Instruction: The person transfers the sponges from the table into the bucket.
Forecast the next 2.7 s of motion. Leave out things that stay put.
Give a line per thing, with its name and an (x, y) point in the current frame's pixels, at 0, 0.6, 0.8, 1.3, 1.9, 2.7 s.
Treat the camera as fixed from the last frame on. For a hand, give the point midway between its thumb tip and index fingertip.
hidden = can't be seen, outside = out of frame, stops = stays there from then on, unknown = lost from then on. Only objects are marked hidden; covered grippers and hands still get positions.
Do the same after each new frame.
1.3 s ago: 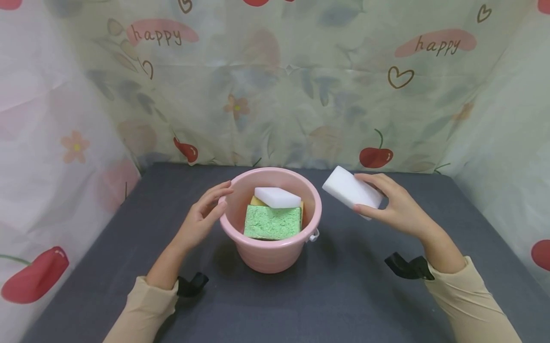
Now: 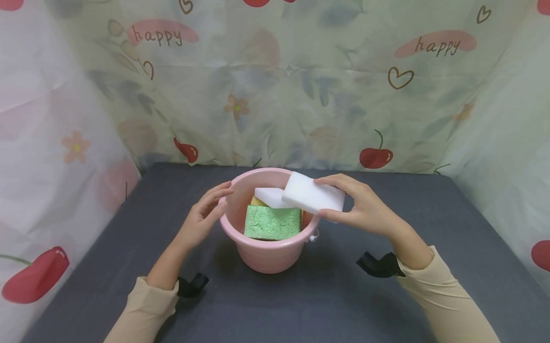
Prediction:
white rectangular sponge: (314, 195) (295, 202) (290, 204) (276, 213) (267, 223) hidden
right hand: (317, 199) (301, 205) (296, 207) (284, 215) (273, 224) unknown

